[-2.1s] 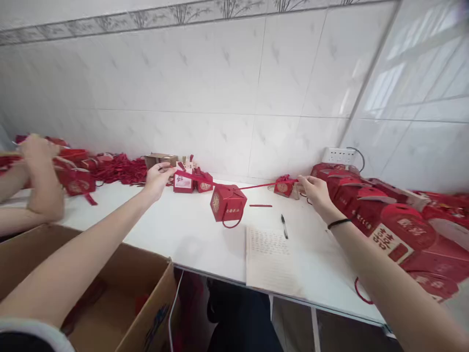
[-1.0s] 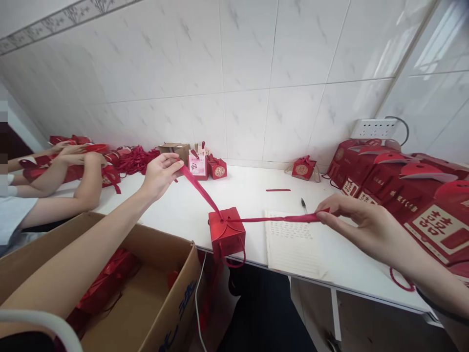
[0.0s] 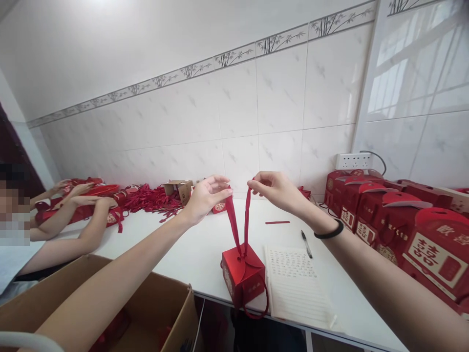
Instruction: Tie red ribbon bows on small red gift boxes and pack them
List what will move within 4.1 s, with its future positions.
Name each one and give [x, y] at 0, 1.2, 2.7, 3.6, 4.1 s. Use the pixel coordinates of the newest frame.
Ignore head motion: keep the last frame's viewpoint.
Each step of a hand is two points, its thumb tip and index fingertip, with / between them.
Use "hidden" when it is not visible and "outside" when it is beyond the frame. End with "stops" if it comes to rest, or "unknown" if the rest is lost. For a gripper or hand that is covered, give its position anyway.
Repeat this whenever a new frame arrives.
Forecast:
small red gift box with cord handles: [243, 275] [249, 282] [250, 282] [243, 273] [241, 276]
red satin ribbon: [240, 230] [247, 264] [247, 259] [243, 245] [242, 252]
left hand: [234, 191]/[229, 183] [240, 262]/[239, 267] [239, 252]/[238, 254] [216, 237]/[215, 244] [209, 249]/[207, 257]
right hand: [248, 181]/[254, 192] [251, 262]/[250, 262] [246, 260]/[247, 254] [264, 239]/[268, 242] [305, 233]/[307, 234]

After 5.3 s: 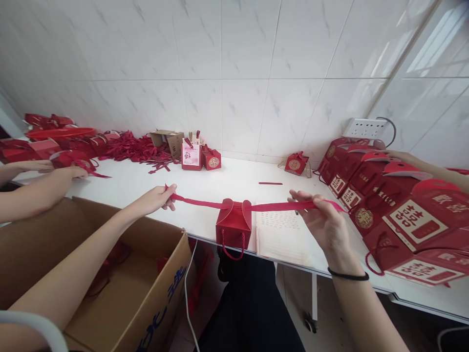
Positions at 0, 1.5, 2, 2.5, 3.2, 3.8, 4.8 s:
red satin ribbon: [236, 206] [234, 158] [234, 157] [231, 164] [234, 166] [242, 176] [236, 210]
left hand: [178, 188]/[173, 203] [236, 149]/[243, 152] [233, 142]/[233, 146] [232, 144]/[237, 148] [229, 149]/[236, 155] [210, 172]/[209, 175] [186, 202]/[184, 207]
right hand: [313, 198]/[315, 205] [238, 143]/[243, 139] [243, 140]/[242, 147] [236, 169]/[239, 168] [243, 165]/[230, 152] [280, 163]/[290, 150] [304, 217]/[313, 206]

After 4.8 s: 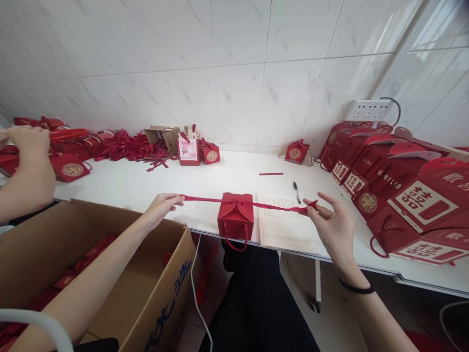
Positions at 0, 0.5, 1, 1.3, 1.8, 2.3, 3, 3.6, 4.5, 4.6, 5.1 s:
red satin ribbon: [237, 202] [239, 204] [238, 202] [237, 203] [236, 206] [236, 208] [228, 199] [229, 198] [230, 199] [230, 198] [233, 202]
left hand: [187, 198]/[185, 203] [202, 203]/[203, 197] [221, 206]/[216, 210] [218, 203]/[208, 212] [216, 207]/[211, 219] [218, 211]/[210, 221] [220, 204]/[221, 195] [225, 192]/[229, 196] [230, 195]/[230, 200] [229, 200]/[233, 205] [232, 200]/[237, 204]
right hand: [308, 205]/[316, 194] [301, 199]/[301, 198] [258, 199]/[261, 213] [257, 197]/[263, 213] [260, 211]/[267, 221] [260, 214]/[268, 222] [235, 193]/[233, 198] [236, 199]/[235, 193] [232, 198]/[241, 197] [234, 198]/[240, 197] [238, 199]/[239, 200]

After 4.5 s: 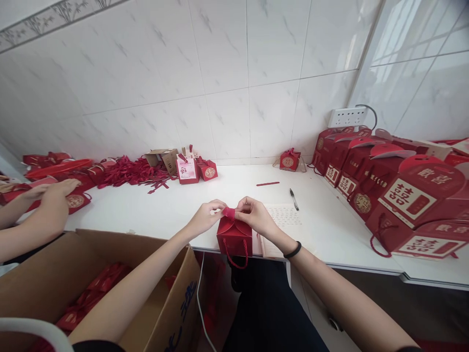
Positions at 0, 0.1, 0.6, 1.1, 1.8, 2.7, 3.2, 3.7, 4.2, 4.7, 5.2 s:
red satin ribbon: [229, 213] [230, 213] [232, 216] [233, 217] [234, 215] [237, 218] [238, 222] [242, 224] [243, 225] stops
left hand: [229, 210]/[230, 215] [228, 215]/[233, 219] [231, 215]/[236, 218] [233, 211]/[237, 219] [231, 210]/[238, 210] [222, 217]/[224, 222] [226, 219]/[226, 222] [235, 222]/[233, 222] [234, 225]/[235, 229] [237, 226]/[241, 220] [240, 223]/[243, 221]
right hand: [231, 213]/[239, 211] [232, 213]/[238, 211] [237, 213]/[237, 214] [239, 212]/[237, 214] [240, 216]/[238, 221] [253, 218]/[250, 219] [255, 224]/[248, 231] [224, 208]/[238, 216] [225, 215]/[227, 222] [227, 211]/[225, 216] [249, 203]/[260, 213]

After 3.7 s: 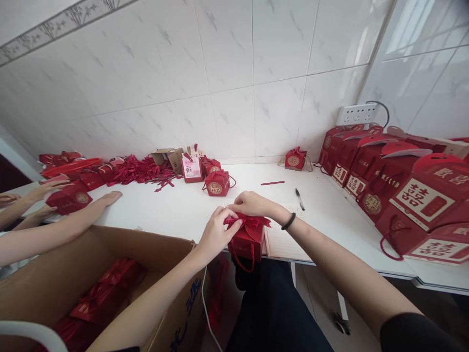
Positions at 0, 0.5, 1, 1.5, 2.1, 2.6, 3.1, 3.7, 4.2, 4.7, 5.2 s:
left hand: [239, 220]/[237, 221] [239, 224]/[239, 227] [242, 224]/[246, 219] [244, 222]/[247, 219] [245, 224]/[247, 223] [244, 225]/[242, 215] [235, 227]/[235, 231] [230, 228]/[230, 231] [245, 229]/[245, 227] stops
right hand: [229, 207]/[242, 214] [230, 213]/[231, 221] [231, 210]/[229, 214] [253, 201]/[265, 212] [265, 216]/[271, 222] [254, 223]/[252, 222] [269, 225]/[259, 232] [278, 228]/[269, 233] [239, 219]/[231, 222] [239, 222]/[231, 228] [229, 207]/[227, 212]

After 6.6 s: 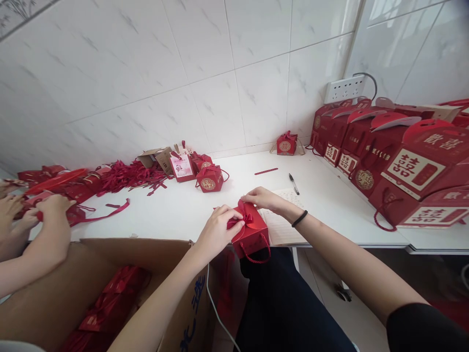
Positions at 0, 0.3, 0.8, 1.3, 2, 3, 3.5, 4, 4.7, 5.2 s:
left hand: [241, 221]/[243, 221] [241, 222]/[242, 224] [236, 219]/[232, 209] [233, 216]/[228, 226] [231, 217]/[225, 225] [241, 217]/[246, 216] [244, 217]/[246, 219] [236, 214]/[232, 210] [238, 224]/[236, 220] [233, 213]/[227, 225]
right hand: [241, 200]/[246, 208] [244, 194]/[244, 199] [253, 188]/[263, 199] [247, 211]/[258, 220] [258, 214]/[265, 221] [238, 206]/[239, 211] [233, 201]/[233, 205] [249, 195]/[264, 207] [251, 208]/[260, 219] [254, 211]/[260, 221]

